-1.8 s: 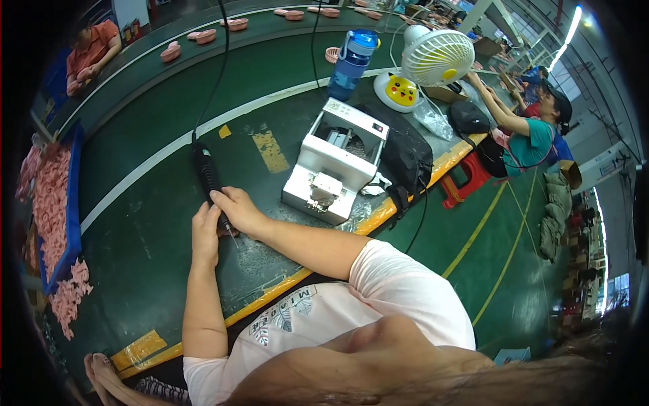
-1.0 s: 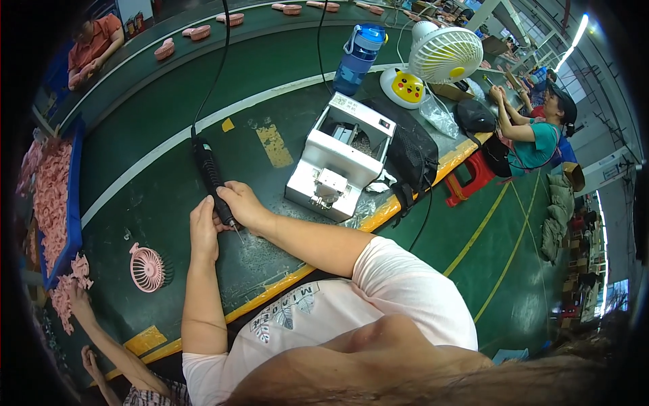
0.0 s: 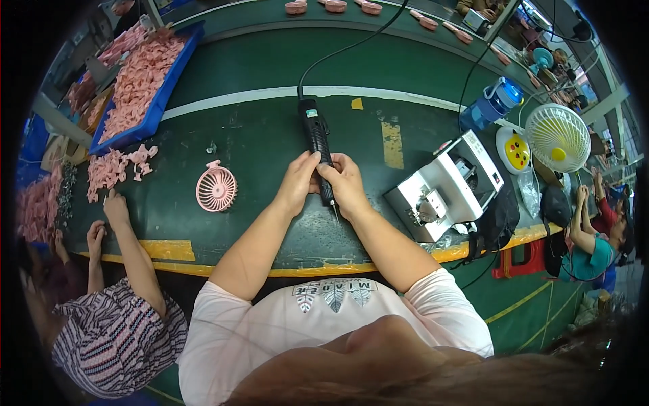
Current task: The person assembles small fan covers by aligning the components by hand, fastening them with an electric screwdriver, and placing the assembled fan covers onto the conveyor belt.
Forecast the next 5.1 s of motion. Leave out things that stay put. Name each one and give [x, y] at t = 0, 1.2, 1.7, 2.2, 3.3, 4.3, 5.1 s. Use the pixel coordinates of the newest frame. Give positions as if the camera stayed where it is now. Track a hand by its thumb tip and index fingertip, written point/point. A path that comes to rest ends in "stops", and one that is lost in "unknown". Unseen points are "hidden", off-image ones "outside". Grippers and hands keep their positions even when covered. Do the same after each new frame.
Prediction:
left hand: [317, 155]/[324, 157] [327, 170]/[327, 160] [333, 171]/[330, 160] [333, 170]/[327, 161] [327, 164]/[328, 159] [297, 147]/[324, 160] [299, 146]/[322, 159]
right hand: [320, 163]/[323, 158] [329, 158]/[327, 163] [333, 157]/[329, 161] [333, 158]/[330, 159] [330, 159]/[328, 161] stops

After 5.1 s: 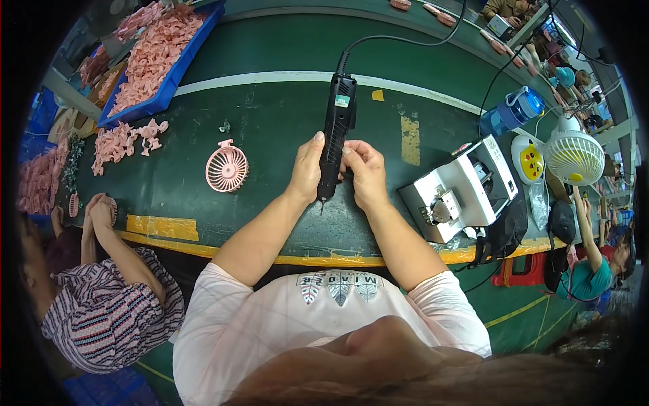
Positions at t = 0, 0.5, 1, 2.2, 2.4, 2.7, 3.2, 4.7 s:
black electric screwdriver: [336, 132] [340, 133] [341, 133] [341, 133] [343, 135] [343, 135] [342, 136] [372, 150]
pink round fan cover: [226, 168] [226, 168] [226, 168] [226, 168] [226, 168] [226, 168] [226, 168] [263, 184]
left hand: [318, 132]/[340, 147] [327, 134]/[340, 141] [329, 135]/[340, 137] [329, 135]/[341, 137] [332, 137]/[343, 138] [332, 137]/[343, 138] [331, 136]/[341, 137] [273, 185]/[266, 177]
right hand: [344, 149]/[340, 147] [347, 147]/[337, 146] [347, 146]/[336, 144] [347, 146]/[336, 146] [349, 145]/[338, 148] [350, 144]/[339, 148] [335, 150]/[336, 145] [344, 162]/[359, 136]

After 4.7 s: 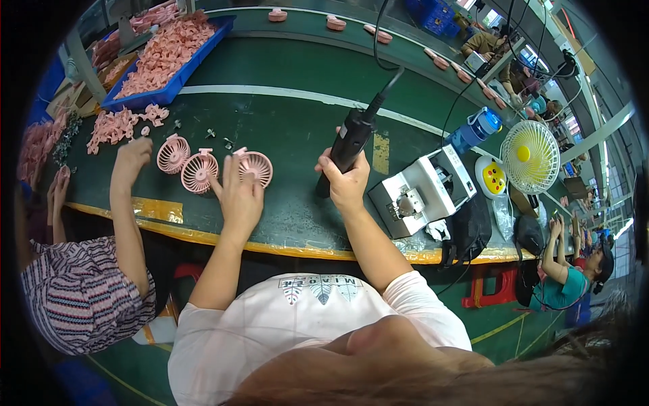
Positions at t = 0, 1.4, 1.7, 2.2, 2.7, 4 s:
black electric screwdriver: [345, 150] [445, 193] [417, 214] [406, 211] [459, 211] [404, 209]
pink round fan cover: [253, 171] [353, 222] [354, 222] [353, 222] [350, 222] [356, 234]
left hand: [257, 182]/[251, 175] [346, 249]/[349, 241] [351, 250]/[351, 240] [351, 253]/[350, 243] [345, 250]/[348, 242] [346, 258]/[352, 251]
right hand: [321, 159]/[335, 139] [454, 193]/[447, 170] [414, 227]/[409, 190] [393, 223]/[394, 194] [472, 223]/[463, 180] [394, 224]/[392, 189]

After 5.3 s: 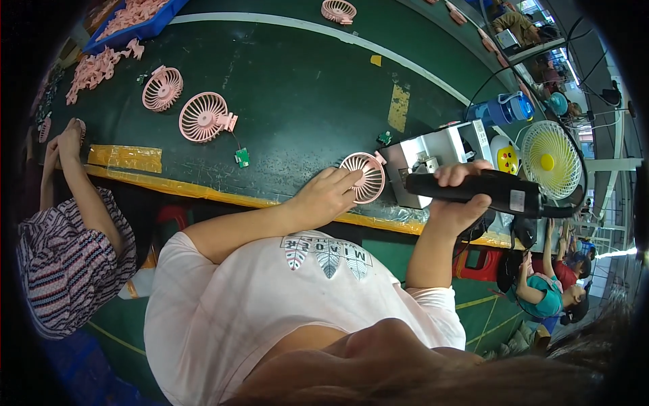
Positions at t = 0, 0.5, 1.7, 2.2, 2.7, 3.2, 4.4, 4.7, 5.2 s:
black electric screwdriver: [475, 191] [428, 190] [435, 170] [411, 158] [442, 173] [482, 209] [425, 191] [481, 202] [455, 186]
pink round fan cover: [362, 178] [361, 176] [358, 177] [357, 176] [349, 168] [307, 34] stops
pink round fan cover: hidden hidden hidden [218, 70] [218, 70] [284, 98] [360, 176] [359, 179] [364, 187]
left hand: [350, 205]/[349, 196] [352, 205]/[351, 196] [344, 208]/[351, 198] [345, 209]/[352, 200] [336, 185]/[340, 180] [286, 123]/[291, 110] [346, 204]/[348, 196] [341, 207]/[347, 198] [343, 214]/[351, 207]
right hand: [483, 209]/[474, 165] [416, 209]/[416, 166] [432, 191]/[424, 142] [393, 176]/[393, 137] [448, 187]/[440, 139] [484, 230]/[484, 180] [408, 208]/[407, 166] [486, 218]/[486, 168] [463, 206]/[451, 156]

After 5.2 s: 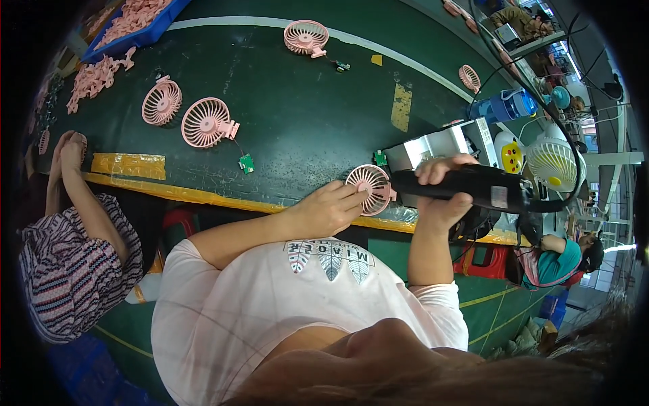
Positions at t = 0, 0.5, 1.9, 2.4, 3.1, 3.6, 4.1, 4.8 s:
black electric screwdriver: [459, 187] [423, 174] [489, 192] [434, 185] [481, 194] [464, 188] [417, 164] [452, 179]
pink round fan cover: [206, 123] [206, 123] [356, 166] [359, 166] [359, 170] [364, 183] [362, 182] [354, 108]
pink round fan cover: [368, 190] [367, 190] [356, 56] stops
left hand: [348, 217]/[356, 209] [349, 215]/[355, 208] [341, 192]/[341, 186] [349, 196]/[349, 188] [346, 198]/[347, 192] [348, 210]/[350, 202] [348, 209]/[354, 200] [336, 124]/[336, 122]
right hand: [468, 207]/[455, 156] [404, 192]/[406, 152] [496, 207]/[489, 168] [425, 206]/[424, 156] [486, 213]/[481, 161] [476, 209]/[462, 160] [397, 186]/[394, 144] [446, 191]/[440, 148]

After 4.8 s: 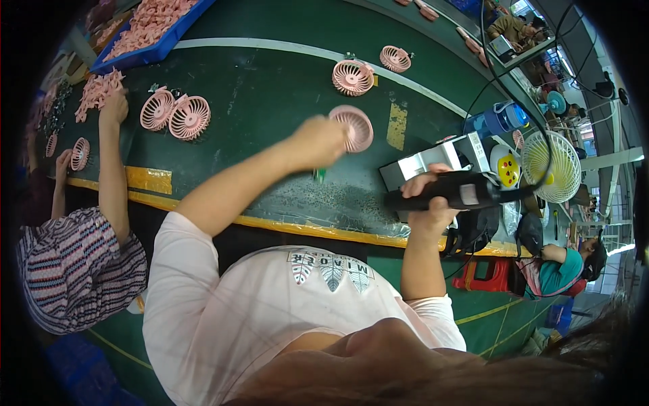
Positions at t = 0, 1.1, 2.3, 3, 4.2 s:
black electric screwdriver: [444, 193] [476, 203] [477, 216] [423, 201] [418, 205]
pink round fan cover: [350, 129] [299, 17] stops
pink round fan cover: [189, 117] [355, 200] [353, 199] [357, 212] [350, 198]
left hand: [335, 144]/[334, 141] [344, 223]/[344, 215] [342, 223]/[346, 216] [343, 232]/[350, 225] [344, 226]/[343, 218]
right hand: [438, 204]/[433, 164] [485, 219]/[476, 177] [486, 238]/[480, 186] [417, 224]/[411, 175] [415, 225]/[405, 181]

